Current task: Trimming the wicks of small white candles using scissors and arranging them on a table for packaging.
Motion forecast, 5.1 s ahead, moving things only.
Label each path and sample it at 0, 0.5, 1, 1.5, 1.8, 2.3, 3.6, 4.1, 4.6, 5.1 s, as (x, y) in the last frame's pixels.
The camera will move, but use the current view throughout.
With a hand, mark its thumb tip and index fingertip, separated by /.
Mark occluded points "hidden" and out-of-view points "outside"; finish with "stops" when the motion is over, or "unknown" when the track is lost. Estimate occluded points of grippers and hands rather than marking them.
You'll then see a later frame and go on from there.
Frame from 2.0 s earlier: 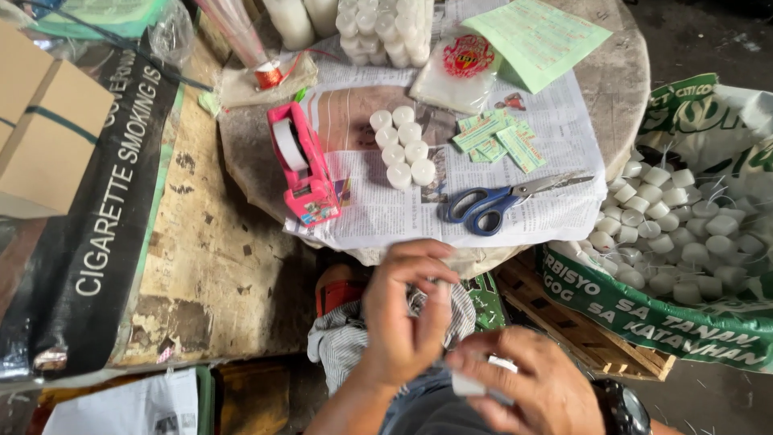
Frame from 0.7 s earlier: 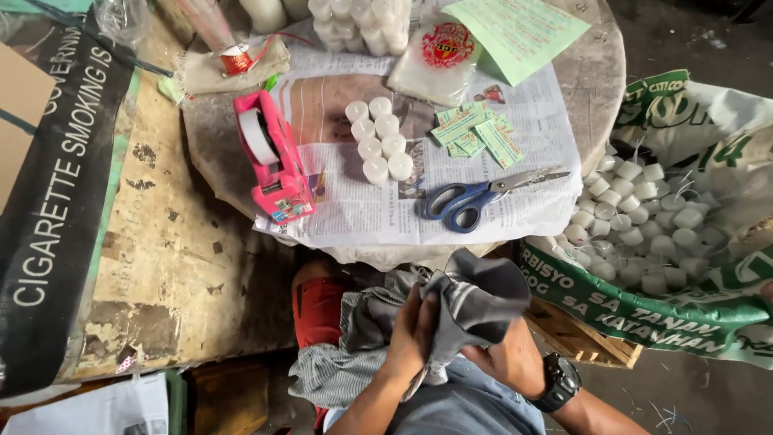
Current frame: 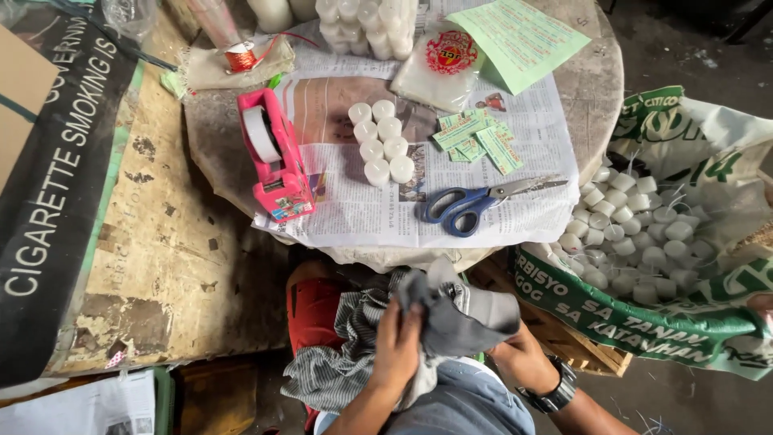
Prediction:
small white candle: hidden (474, 321) (493, 295) (456, 318) (459, 225) (383, 194) stops
small white candle: hidden hidden hidden hidden hidden hidden hidden hidden (620, 171) (593, 317)
blue-handled scissors: (489, 198) (489, 198) (489, 198) (489, 198) (489, 198) (489, 198) (503, 190) (491, 264) (483, 321) (476, 339)
grey striped cloth: (405, 329) (356, 315) (379, 333) (377, 329) (379, 330) (375, 331) (387, 315) stops
left hand: (415, 306)/(424, 287) (332, 304)/(321, 284) (425, 346)/(424, 344) (435, 329)/(423, 297) (457, 354)/(452, 337) (450, 356)/(447, 330) (473, 209)/(484, 185) unknown
right hand: (480, 340)/(468, 325) (487, 337)/(469, 303) (510, 297)/(492, 281) (443, 337)/(452, 307) (449, 249)/(451, 213) (376, 206)/(378, 179) (637, 203)/(640, 199) (567, 195)/(578, 194) (619, 175)/(627, 173) (628, 320)/(584, 297)

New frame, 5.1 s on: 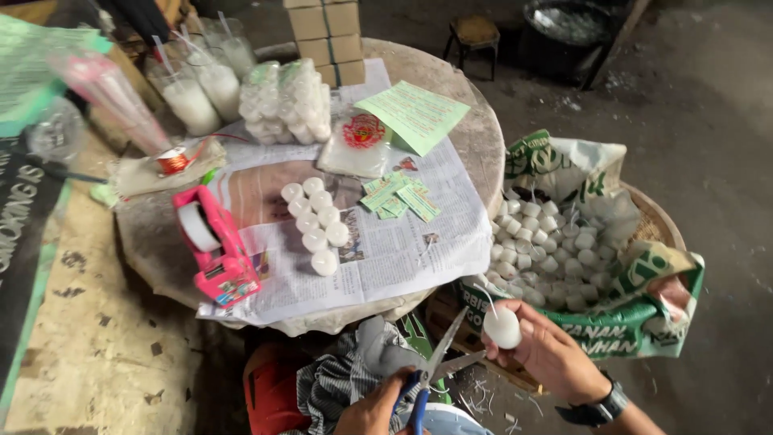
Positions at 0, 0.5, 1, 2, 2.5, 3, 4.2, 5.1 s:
small white candle: (501, 327) (474, 344) (466, 330) (474, 321) (473, 320) (481, 313) (361, 367) (372, 374)
blue-handled scissors: (425, 377) (436, 369) (428, 359) (434, 367) (425, 356) (435, 358) (401, 247) (401, 247)
grey striped cloth: (356, 369) (356, 369) (356, 369) (356, 369) (356, 369) (356, 369) (354, 407) (360, 376)
left hand: (426, 424)/(414, 369) (436, 422)/(422, 364) (422, 401)/(414, 373) (429, 409)/(418, 368) (430, 394)/(416, 370) (431, 393)/(423, 366) outside (353, 384)/(337, 372)
right hand: (524, 323)/(493, 313) (493, 327)/(465, 332) (487, 319)/(463, 326) (474, 333)/(476, 311) (470, 336)/(478, 308) (481, 329)/(486, 303) (371, 387)/(353, 354) (373, 393)/(360, 348)

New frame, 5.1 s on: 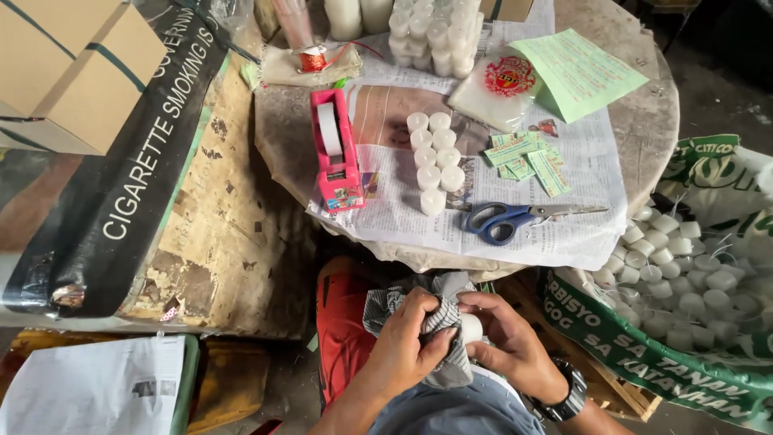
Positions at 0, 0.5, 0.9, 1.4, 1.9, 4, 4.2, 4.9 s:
small white candle: (469, 329) hidden hidden hidden (496, 215) (451, 200) stops
grey striped cloth: (425, 320) (450, 326) (445, 321) (449, 323) (431, 321) (450, 310) (450, 310) hidden
left hand: (451, 331)/(437, 313) (478, 338)/(470, 316) (472, 336)/(457, 313) (468, 327)/(463, 310) (460, 332)/(452, 329) unknown
right hand: (467, 346)/(462, 299) (487, 324)/(475, 298) (499, 304)/(478, 301) (504, 305)/(468, 293) (485, 235)/(506, 197) unknown

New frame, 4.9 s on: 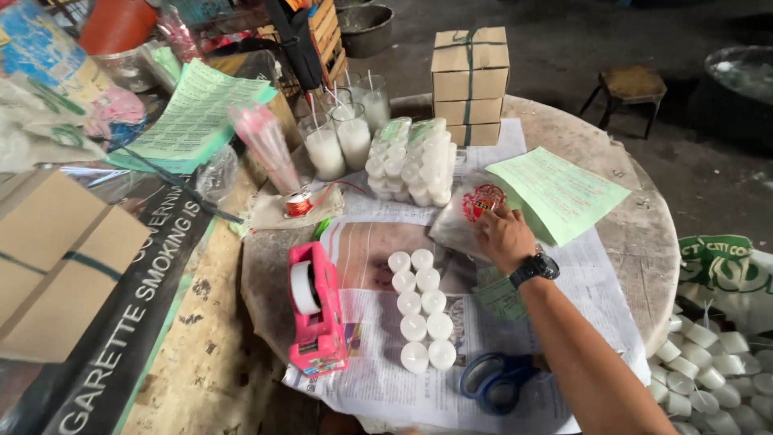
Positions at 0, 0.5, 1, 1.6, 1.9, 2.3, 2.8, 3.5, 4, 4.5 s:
clear plastic bag: hidden hidden hidden hidden hidden hidden (479, 214) (430, 206) (370, 274) outside
right hand: (478, 234)/(483, 229) (489, 222)/(491, 224) (487, 222)/(489, 223) (479, 236)/(482, 224) (477, 233)/(483, 223) (476, 237)/(481, 214) (467, 241)/(474, 216) (467, 239)/(471, 215) (471, 221)/(474, 198) outside

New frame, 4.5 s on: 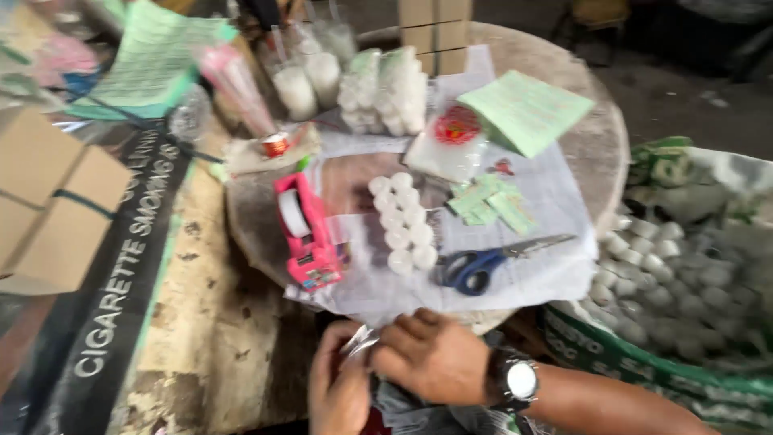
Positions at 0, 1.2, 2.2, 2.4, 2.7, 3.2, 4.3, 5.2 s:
clear plastic bag: (360, 344) (358, 343) (367, 350) (367, 353) (370, 341) (366, 358) (400, 347) (458, 259)
left hand: (367, 349)/(365, 340) (346, 375)/(337, 345) (348, 374)/(354, 366) (340, 381)/(342, 373) (349, 365)/(343, 337) (324, 382)/(333, 364) (378, 374)/(374, 365) (459, 287)/(448, 273)
right hand: (382, 354)/(385, 355) (376, 381)/(384, 375) (391, 362)/(400, 362) (393, 357)/(402, 360) (415, 346)/(415, 341) (389, 368)/(381, 360) (424, 365)/(421, 354) (467, 263)/(472, 256)

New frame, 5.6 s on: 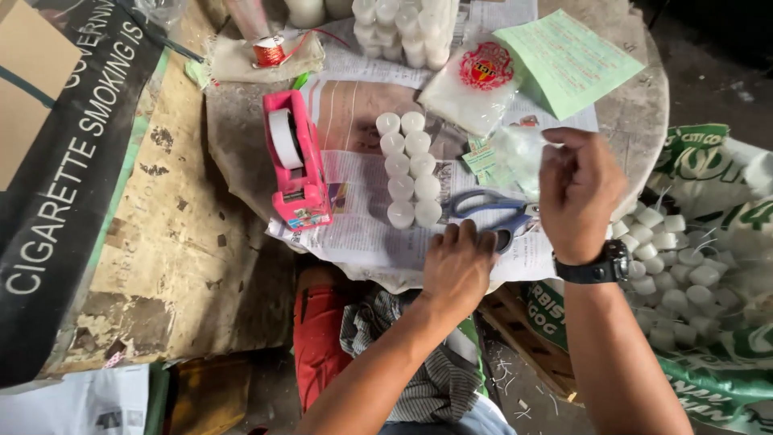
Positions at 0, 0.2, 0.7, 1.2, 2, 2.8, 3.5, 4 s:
small white candle: (400, 215) (400, 215) (400, 215) (395, 213) (444, 254) (445, 234) (448, 233) (449, 228)
blue-handled scissors: (519, 214) (513, 206) (527, 194) stops
clear plastic bag: (519, 163) (491, 158) (488, 183) (500, 187) (483, 221) stops
left hand: (494, 258)/(484, 248) (520, 249)/(503, 237) (484, 241)/(476, 201) (399, 235)/(381, 198) (460, 278)/(443, 245) (445, 258)/(434, 221) (425, 235)/(408, 214) (452, 266)/(466, 238)
right hand: (557, 152)/(545, 136) (528, 146)/(516, 134) (489, 201)/(475, 195) (463, 219)/(462, 211) (458, 247)/(449, 232) (462, 252)/(466, 235) (481, 248)/(464, 234) (486, 247)/(463, 233)

